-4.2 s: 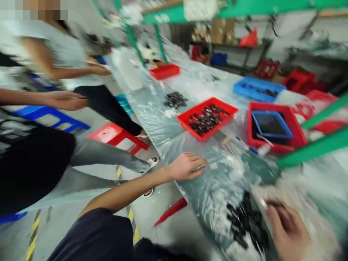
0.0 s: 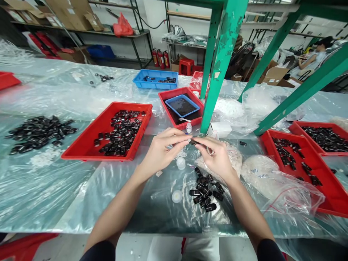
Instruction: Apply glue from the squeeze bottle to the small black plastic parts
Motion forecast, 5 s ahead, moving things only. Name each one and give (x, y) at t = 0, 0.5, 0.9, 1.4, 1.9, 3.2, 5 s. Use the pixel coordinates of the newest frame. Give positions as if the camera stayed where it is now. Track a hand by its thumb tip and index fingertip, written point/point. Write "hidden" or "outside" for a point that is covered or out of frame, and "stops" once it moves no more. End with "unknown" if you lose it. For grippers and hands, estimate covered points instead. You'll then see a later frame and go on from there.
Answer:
small black plastic part: (192, 142) (192, 144) (193, 141) (195, 140) (218, 129) (194, 144) (195, 148)
left hand: (188, 142)/(194, 136) (189, 144)/(194, 140) (190, 141)/(193, 133) (189, 142)/(195, 132) (184, 177)/(185, 179) (187, 146)/(189, 143) (190, 150)/(191, 148)
right hand: (197, 144)/(189, 140) (200, 145)/(189, 142) (194, 145)/(189, 139) (196, 144)/(192, 139) (216, 132)/(214, 126) (194, 148)/(193, 141) (197, 152)/(191, 148)

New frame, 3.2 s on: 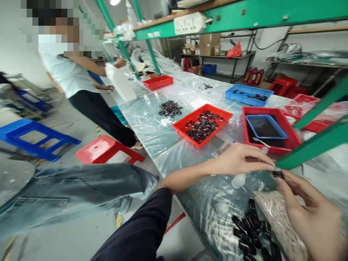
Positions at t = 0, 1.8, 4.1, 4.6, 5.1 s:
left hand: (273, 171)/(274, 169) (277, 178)/(271, 175) (211, 128)/(205, 121) (209, 123)/(209, 127) (209, 130)/(213, 136)
right hand: (273, 178)/(274, 169) (274, 184)/(270, 175) outside/(345, 226) (317, 187)/(316, 190) (230, 174)/(229, 174)

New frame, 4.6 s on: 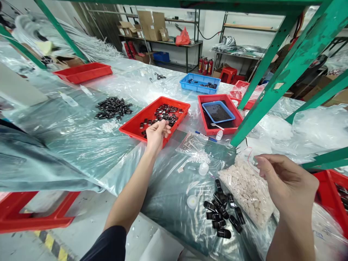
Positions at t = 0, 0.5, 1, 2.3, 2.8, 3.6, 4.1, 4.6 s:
left hand: (164, 119)/(166, 124) (166, 127)/(173, 132) (195, 142)/(194, 148) unknown
right hand: (257, 158)/(256, 161) (192, 171)/(192, 170) (140, 214)/(142, 182) unknown

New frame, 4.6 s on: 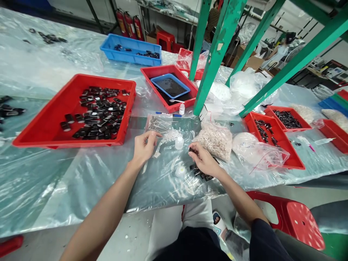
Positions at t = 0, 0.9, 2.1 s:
small black plastic part: (193, 151) (187, 157) (190, 158)
right hand: (190, 152)/(189, 150) (184, 156)/(187, 161) (187, 157)/(189, 159)

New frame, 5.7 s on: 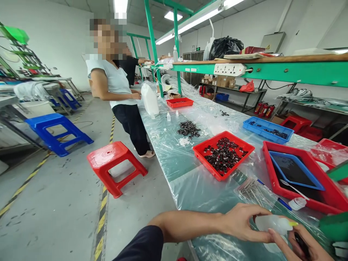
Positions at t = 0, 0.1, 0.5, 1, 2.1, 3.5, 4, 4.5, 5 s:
translucent glue squeeze bottle with yellow nozzle: (273, 224) (273, 223) (291, 199) (330, 198) (337, 217) (332, 216) (328, 215) (326, 216) (318, 214)
left hand: (280, 251)/(275, 219) (278, 246)/(274, 219) (303, 216)/(287, 195) (336, 195)/(327, 196) (339, 207)/(331, 212) (342, 211)/(328, 212) (347, 216)/(328, 211) (344, 219)/(330, 213) (324, 214)/(321, 208)

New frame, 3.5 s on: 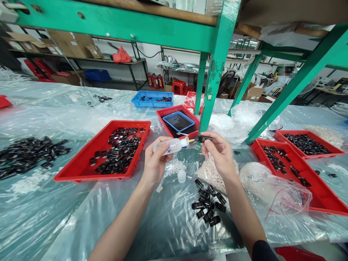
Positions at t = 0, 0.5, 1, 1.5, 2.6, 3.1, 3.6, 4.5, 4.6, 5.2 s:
small black plastic part: (202, 139) (202, 142) (201, 145) (201, 148) stops
left hand: (169, 142)/(173, 145) (170, 143)/(173, 144) (170, 146)/(174, 144) (166, 150)/(171, 145) (167, 149)/(172, 145) (167, 150)/(173, 145) (168, 150)/(173, 145) stops
right hand: (204, 139)/(200, 134) (204, 141)/(199, 137) (203, 144)/(198, 141) (202, 149)/(198, 144) (203, 149)/(198, 143) stops

